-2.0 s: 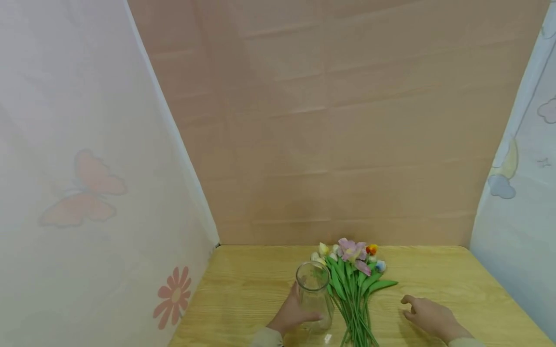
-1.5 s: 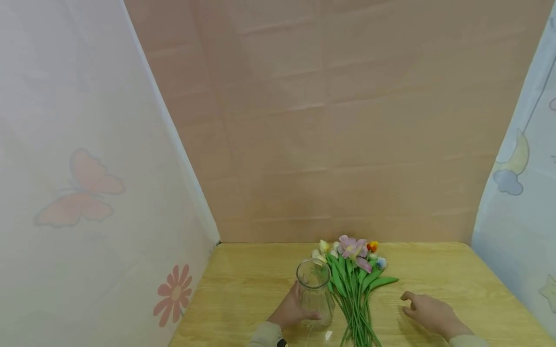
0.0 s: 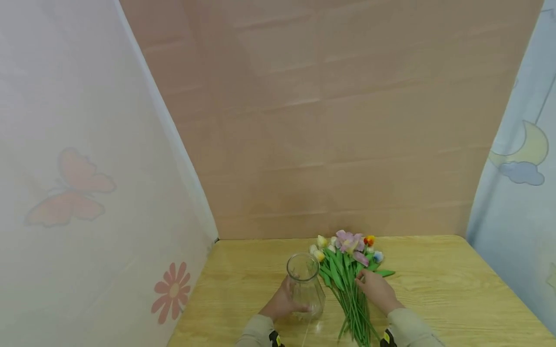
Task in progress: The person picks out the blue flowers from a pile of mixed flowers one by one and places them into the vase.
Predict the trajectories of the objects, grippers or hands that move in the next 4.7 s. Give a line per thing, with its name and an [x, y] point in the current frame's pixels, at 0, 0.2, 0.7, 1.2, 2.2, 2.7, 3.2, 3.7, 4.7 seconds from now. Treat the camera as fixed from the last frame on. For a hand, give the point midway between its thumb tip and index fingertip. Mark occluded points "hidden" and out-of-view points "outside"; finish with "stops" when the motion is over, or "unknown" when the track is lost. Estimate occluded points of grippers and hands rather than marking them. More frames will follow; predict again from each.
pink flower with thin stem: [353, 256] [352, 256] [352, 249] [391, 226] [430, 270] stops
white tulip: hidden hidden hidden [349, 273] [349, 273] [349, 273] [349, 273] [350, 274] [362, 259]
right hand: [363, 287] [359, 287] [359, 274] [405, 253] [447, 292] [412, 277] [357, 294] [360, 297] [373, 268]

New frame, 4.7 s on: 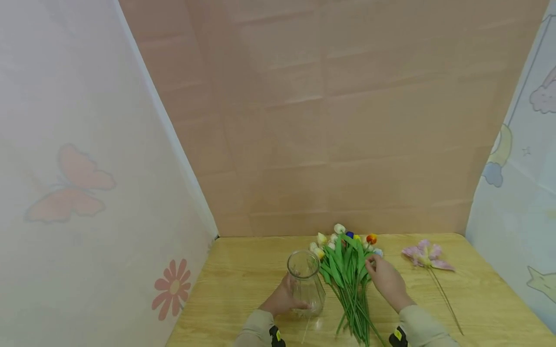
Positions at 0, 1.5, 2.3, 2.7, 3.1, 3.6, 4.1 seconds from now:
white tulip: [362, 257] [440, 280] [428, 283] stops
right hand: [373, 266] [453, 296] [444, 302] unknown

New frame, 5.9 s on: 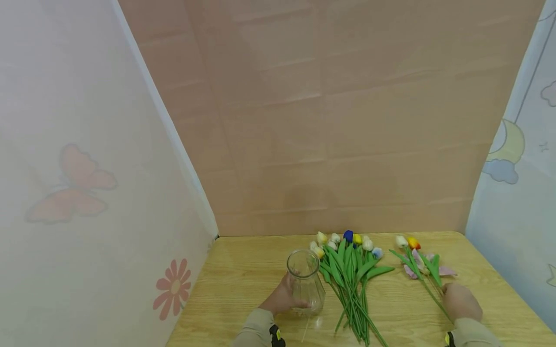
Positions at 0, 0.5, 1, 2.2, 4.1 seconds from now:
white tulip: [346, 276] [346, 276] [346, 275] [384, 233] [434, 283]

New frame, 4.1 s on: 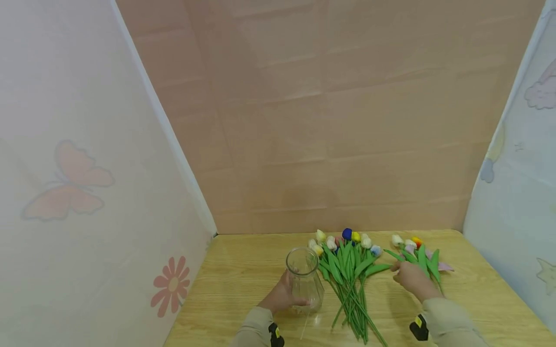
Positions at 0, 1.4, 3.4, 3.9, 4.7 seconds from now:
white tulip: [356, 279] [357, 279] [451, 278] [460, 286] [460, 286]
right hand: [403, 280] [364, 281] [457, 277] [369, 277] [358, 289]

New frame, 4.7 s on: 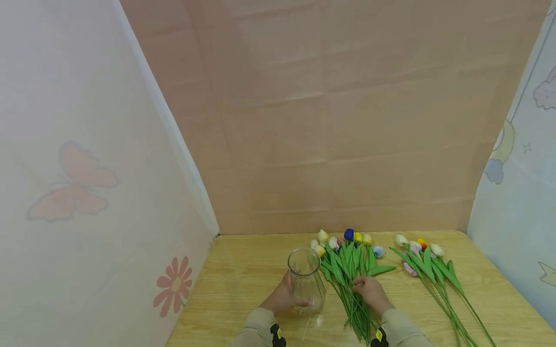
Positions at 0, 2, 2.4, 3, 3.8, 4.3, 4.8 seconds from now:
white tulip: [352, 280] [449, 283] stops
cream-yellow tulip: [345, 285] [345, 285] [345, 285] [345, 285] [348, 286] [342, 272] [370, 235]
right hand: [360, 290] [463, 297] [445, 279] [360, 296] [361, 304] [353, 284] [380, 244]

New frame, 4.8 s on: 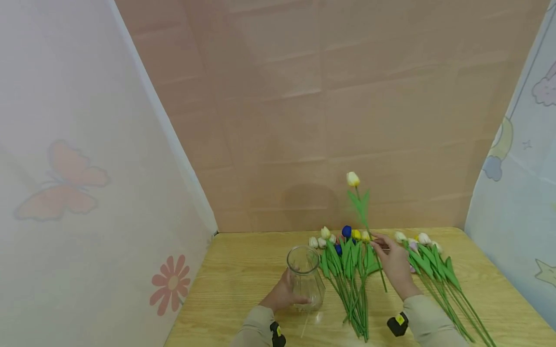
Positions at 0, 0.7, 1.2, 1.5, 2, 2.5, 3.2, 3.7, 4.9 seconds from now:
cream-yellow tulip: [369, 232] [432, 261] [438, 272] stops
bright yellow tulip: [354, 275] [354, 275] [354, 275] [354, 275] [354, 275] [354, 275] [354, 275] [356, 274] [414, 271]
right hand: [378, 241] [441, 268] [449, 283] [450, 285] [428, 264] [374, 275] [360, 281] [362, 283] [423, 281]

